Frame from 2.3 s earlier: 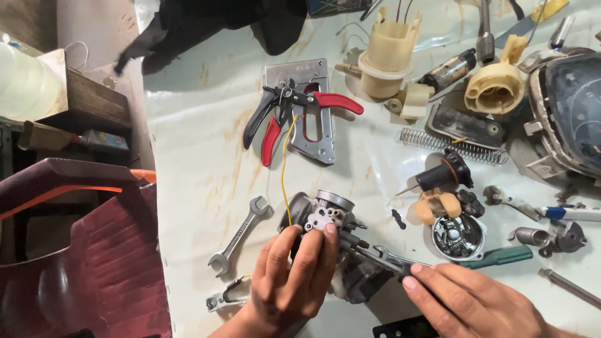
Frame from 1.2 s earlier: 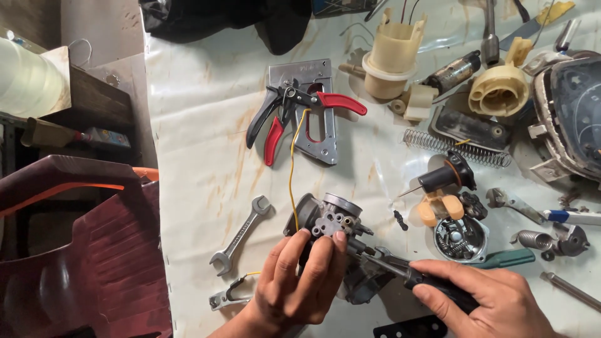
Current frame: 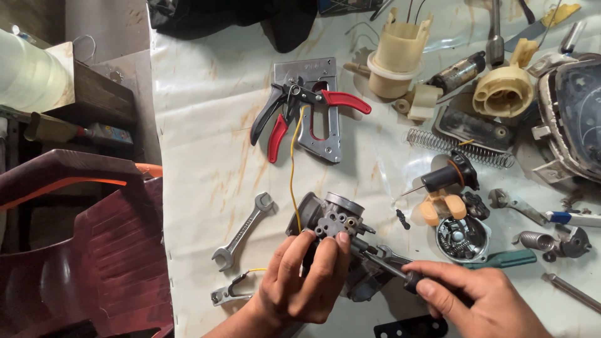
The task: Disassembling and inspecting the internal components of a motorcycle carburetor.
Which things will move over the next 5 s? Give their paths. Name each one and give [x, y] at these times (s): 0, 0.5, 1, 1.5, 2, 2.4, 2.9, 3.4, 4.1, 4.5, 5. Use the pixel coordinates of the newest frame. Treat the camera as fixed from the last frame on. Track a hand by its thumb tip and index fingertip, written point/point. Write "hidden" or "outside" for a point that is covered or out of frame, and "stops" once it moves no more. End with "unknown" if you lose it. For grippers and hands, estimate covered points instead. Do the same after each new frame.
grey metal carburetor body: [333, 225] [335, 225] [334, 237] [332, 230] [335, 232] [348, 236] [351, 236] [350, 236] [342, 261] stops
black-handled screwdriver: [413, 280] [445, 274] [445, 263] [453, 319] outside outside outside stops
beige twin carburetor float: [442, 207] [442, 207] [442, 207] [442, 207] [442, 207] [442, 207] [478, 207] [467, 203] [519, 210] [409, 298] [415, 325]
left hand: [335, 237]/[341, 233] [339, 240]/[331, 217] [357, 256]/[317, 217] [356, 271]/[313, 201] [369, 280]/[305, 191] [370, 279]/[316, 191] [370, 279]/[317, 199] [371, 278]/[319, 199] [372, 309]/[310, 262] outside/[430, 319] outside
right hand: [423, 292]/[413, 272] [449, 284]/[444, 252] [452, 268]/[458, 228] [446, 274]/[458, 244] outside outside [498, 249]/[516, 218] [490, 235]/[500, 216] [556, 234]/[519, 206] [442, 326]/[414, 313] outside

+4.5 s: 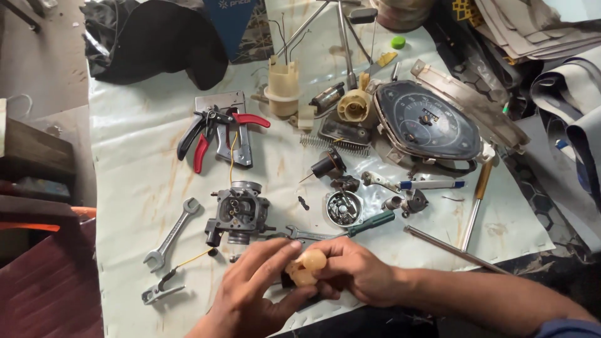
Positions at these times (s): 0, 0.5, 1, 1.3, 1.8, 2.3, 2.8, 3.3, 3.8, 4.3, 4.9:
beige twin carburetor float: [306, 267] [309, 282] [313, 263] [314, 267] [332, 265] [323, 257] [332, 276] [341, 276] [344, 286] [335, 277] [324, 267]
left hand: [312, 290]/[294, 244] [320, 318]/[313, 260] [294, 294]/[314, 239] [292, 301]/[311, 240] [330, 295]/[327, 244] [316, 291]/[310, 236] [332, 306]/[326, 248] [340, 305]/[337, 252] [341, 307]/[333, 257] [356, 323]/[344, 302] [334, 297]/[323, 243]
right hand: [321, 269]/[303, 267] [328, 288]/[308, 290] [365, 228]/[347, 219] [361, 244]/[346, 231] [313, 213]/[315, 174] [320, 241]/[326, 196] [332, 229]/[347, 188] [384, 253]/[376, 190] [338, 233]/[352, 198] [307, 242]/[306, 206] [356, 182]/[357, 146]

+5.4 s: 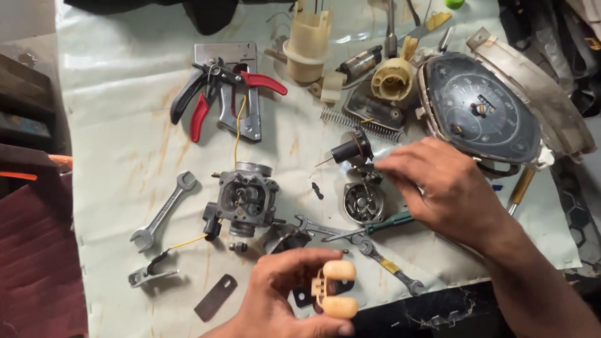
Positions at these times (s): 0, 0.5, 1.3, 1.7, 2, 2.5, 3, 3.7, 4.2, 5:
beige twin carburetor float: [335, 288] [349, 301] [353, 302] [354, 304] [356, 306] [356, 309] [360, 319] [366, 329] [355, 320] [333, 266]
left hand: [342, 328]/[339, 259] [341, 312]/[350, 276] [342, 313]/[354, 283] [341, 311]/[356, 285] [344, 313]/[356, 288] [341, 326]/[358, 288] [347, 337]/[367, 299] outside/[366, 312] outside/[350, 299] [345, 283]/[329, 242]
right hand: [393, 177]/[385, 161] [389, 206]/[359, 192] [375, 210]/[367, 199] [385, 191]/[383, 176] [382, 204]/[380, 194] [374, 210]/[372, 195] [364, 207]/[364, 189] [320, 240]/[315, 227] [316, 243]/[309, 231] [367, 214]/[364, 201]

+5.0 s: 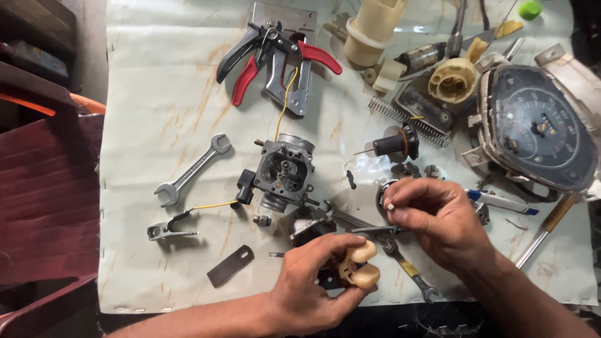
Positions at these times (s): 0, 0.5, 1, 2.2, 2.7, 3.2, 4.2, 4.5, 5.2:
beige twin carburetor float: [359, 265] [360, 262] [370, 268] hidden hidden hidden [320, 258] [318, 256] [321, 262]
tiny silver float needle valve: [390, 207] [392, 231] [407, 222] [397, 220] [402, 216] [388, 211] [350, 250] stops
right hand: [399, 218]/[399, 204] [398, 244]/[406, 224] [419, 224]/[410, 216] [397, 232]/[409, 218] [406, 229]/[415, 215] [386, 220]/[406, 195] [365, 260]/[385, 214] stops

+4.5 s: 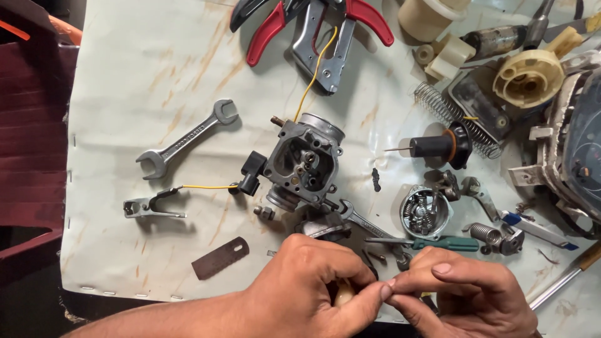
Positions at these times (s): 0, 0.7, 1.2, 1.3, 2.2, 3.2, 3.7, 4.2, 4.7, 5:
beige twin carburetor float: [344, 294] [346, 302] [345, 303] [345, 303] [344, 309] [340, 303] [348, 305] [355, 306] [361, 308] [372, 316]
tiny silver float needle valve: [387, 292] [392, 298] [386, 298] [386, 298] [387, 305] [387, 305] hidden hidden hidden [419, 270]
left hand: [379, 292]/[363, 293] [378, 310]/[375, 296] [375, 308]/[376, 296] [373, 306]/[374, 296] [378, 314]/[380, 301] [384, 319]/[371, 306] unknown
right hand: [399, 302]/[443, 260] [403, 308]/[450, 264] [394, 308]/[478, 266] [396, 308]/[470, 265] [394, 319]/[439, 286] [396, 319]/[485, 271] outside outside [442, 252]/[426, 245] [429, 277]/[424, 262]

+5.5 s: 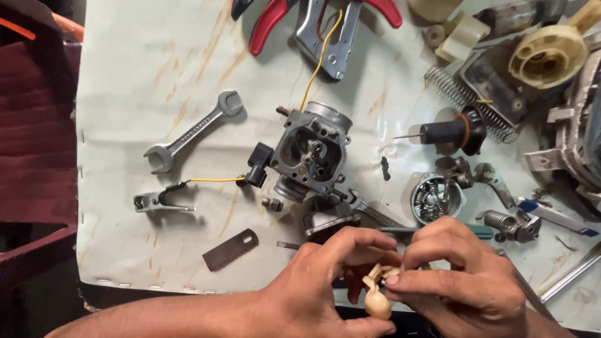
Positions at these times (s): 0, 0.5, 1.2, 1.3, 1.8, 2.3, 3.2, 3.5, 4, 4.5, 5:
beige twin carburetor float: [378, 291] [380, 297] [393, 304] [395, 302] [393, 311] [391, 310] [392, 309] [399, 313] [403, 324] [412, 303] [421, 261]
left hand: [387, 331]/[387, 245] [386, 331]/[386, 247] [391, 331]/[388, 270] [390, 329]/[388, 266] [378, 309]/[371, 289] [376, 311]/[368, 289] outside/[402, 289] outside/[406, 287] outside/[406, 289] outside/[380, 259] [361, 240]/[312, 104]
right hand: [393, 297]/[394, 279] [391, 291]/[388, 271] [397, 288]/[403, 271] [398, 289]/[405, 273] [394, 306]/[407, 289] [396, 315]/[407, 280] [434, 303]/[422, 273] [428, 300]/[422, 288] [431, 325]/[420, 294] [436, 318]/[434, 287] [440, 286]/[445, 254]

